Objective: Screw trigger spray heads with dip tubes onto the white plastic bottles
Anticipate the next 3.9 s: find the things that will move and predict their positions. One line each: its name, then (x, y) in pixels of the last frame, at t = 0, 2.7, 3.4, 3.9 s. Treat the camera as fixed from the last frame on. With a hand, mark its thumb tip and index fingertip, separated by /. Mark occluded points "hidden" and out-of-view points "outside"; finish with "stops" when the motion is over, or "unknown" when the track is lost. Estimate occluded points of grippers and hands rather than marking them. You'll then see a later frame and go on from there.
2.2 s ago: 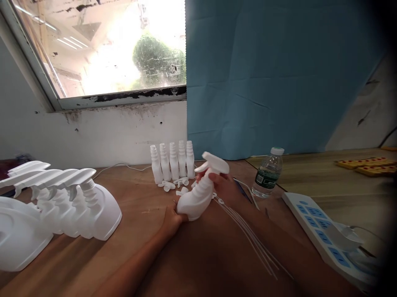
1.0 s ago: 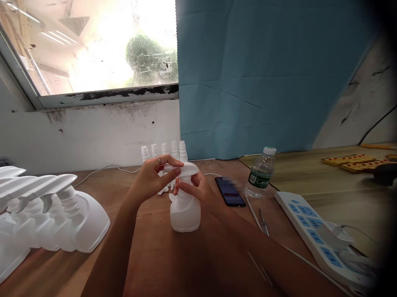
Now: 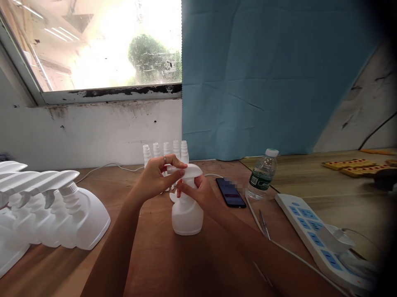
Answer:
right hand: (182, 182)/(181, 178) (218, 205)/(221, 204) (227, 204)/(221, 199) (251, 174)/(268, 162)

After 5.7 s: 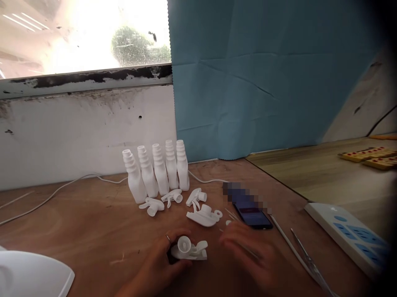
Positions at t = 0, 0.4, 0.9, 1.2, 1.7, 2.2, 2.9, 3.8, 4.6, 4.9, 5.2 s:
white trigger spray head: (189, 249) (190, 253) (190, 249) (191, 250) (192, 249) (193, 250) (193, 251) (198, 250) (201, 251) (197, 250) (194, 252)
small white ring gasket: (229, 223) (232, 225) (193, 246) (193, 246) hidden hidden hidden hidden hidden hidden hidden
thin translucent dip tube: hidden hidden hidden hidden hidden hidden hidden (253, 246) (264, 197) (232, 204) (197, 210)
left hand: (189, 263)/(192, 239) (190, 264)/(193, 234) (195, 258)/(193, 227) (195, 259)/(195, 248) (192, 258)/(194, 251) (192, 258)/(196, 249) (193, 259)/(198, 252) (196, 262)/(195, 253) stops

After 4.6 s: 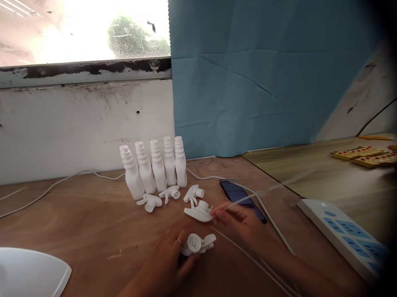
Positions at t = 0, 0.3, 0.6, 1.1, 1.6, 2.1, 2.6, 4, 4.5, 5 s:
white trigger spray head: (197, 245) (193, 244) (191, 246) (190, 247) (195, 230) (199, 223) (199, 222) (224, 228) (232, 205) (230, 150)
white plastic bottle: (133, 176) (133, 176) (133, 176) (133, 176) (133, 176) (125, 167) (134, 166) (113, 180) (129, 191) (204, 211)
thin translucent dip tube: (261, 193) (229, 200) (195, 206) (197, 195) (179, 204) (178, 194) (174, 194) (168, 191) (184, 195) hidden
left hand: (195, 255)/(194, 245) (195, 255)/(195, 245) (195, 255)/(195, 247) (195, 256)/(195, 247) (173, 227)/(173, 213) (136, 182)/(115, 175) (129, 179)/(126, 177) (93, 177)/(99, 179) (103, 180)/(111, 178) (176, 222)/(174, 206)
right hand: (216, 209)/(213, 215) (195, 235)/(197, 246) (194, 238)/(201, 251) (191, 239)/(202, 252) (193, 238)/(196, 227) (196, 232)/(203, 222) (196, 231)/(206, 223) (223, 233)/(216, 221) (225, 211)/(219, 198) (233, 156)/(223, 157)

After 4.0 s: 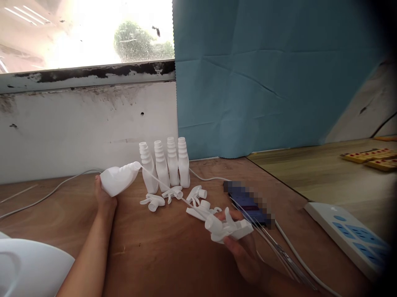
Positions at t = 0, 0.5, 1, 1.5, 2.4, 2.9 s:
white trigger spray head: (227, 229) (235, 206) (232, 151) (194, 176) (198, 182) (201, 183)
white plastic bottle: (118, 179) (133, 190) (206, 209) (202, 232) stops
thin translucent dip tube: (171, 191) (186, 195) hidden hidden hidden hidden
left hand: (99, 176)/(104, 178) (109, 179)/(116, 177) (179, 221)/(176, 205) (169, 203)/(175, 176) (193, 187)/(198, 175) (196, 189)/(201, 176)
right hand: (226, 234)/(219, 222) (228, 211)/(222, 199) (235, 156)/(226, 158) (201, 188)/(189, 185) (191, 203)/(188, 178) (195, 202)/(189, 182)

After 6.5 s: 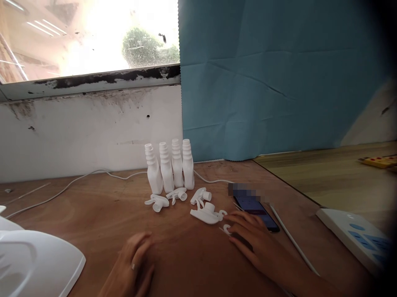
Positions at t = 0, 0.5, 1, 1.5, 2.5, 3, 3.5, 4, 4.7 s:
white trigger spray head: (158, 202) (160, 208) (192, 247) (202, 262) (208, 265) (209, 264) (208, 262) (208, 259) (207, 258)
small white ring gasket: (227, 229) (233, 235) (221, 246) (206, 260) (208, 259) hidden hidden hidden hidden
thin translucent dip tube: hidden hidden hidden hidden hidden hidden (262, 249) (293, 212) (226, 206)
left hand: (147, 265)/(154, 242) (158, 216)/(160, 204) (184, 243)/(190, 243) (209, 275)/(207, 250) (210, 277)/(216, 264) (206, 272)/(207, 266) (204, 267)/(211, 263) (204, 267)/(203, 241) (204, 263)/(205, 241)
right hand: (232, 236)/(226, 234) (232, 234)/(225, 230) (232, 239)/(223, 237) (221, 272)/(201, 256) (214, 268)/(206, 270) (251, 226)/(242, 227) (244, 232)/(238, 238) (263, 201)/(256, 197) (210, 232)/(213, 247)

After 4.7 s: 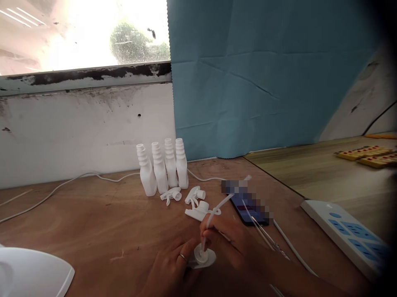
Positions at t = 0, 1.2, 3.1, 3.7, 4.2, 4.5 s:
white trigger spray head: (203, 257) (203, 258) (196, 250) (217, 264) (296, 202) (289, 178)
thin translucent dip tube: (220, 205) (212, 197) (203, 193) (224, 193) (228, 183) (224, 187)
white plastic bottle: (147, 172) (147, 172) (147, 172) (147, 172) (144, 173) (133, 184)
left hand: (200, 262)/(200, 240) (199, 263)/(201, 242) (194, 257)/(191, 243) (171, 223)/(170, 213) (147, 188)/(141, 179) (123, 198)/(121, 185)
right hand: (205, 231)/(208, 246) (210, 217)/(217, 242) (205, 214)/(196, 213) (234, 259)/(219, 257) (275, 204)/(285, 191) (288, 185)/(277, 179)

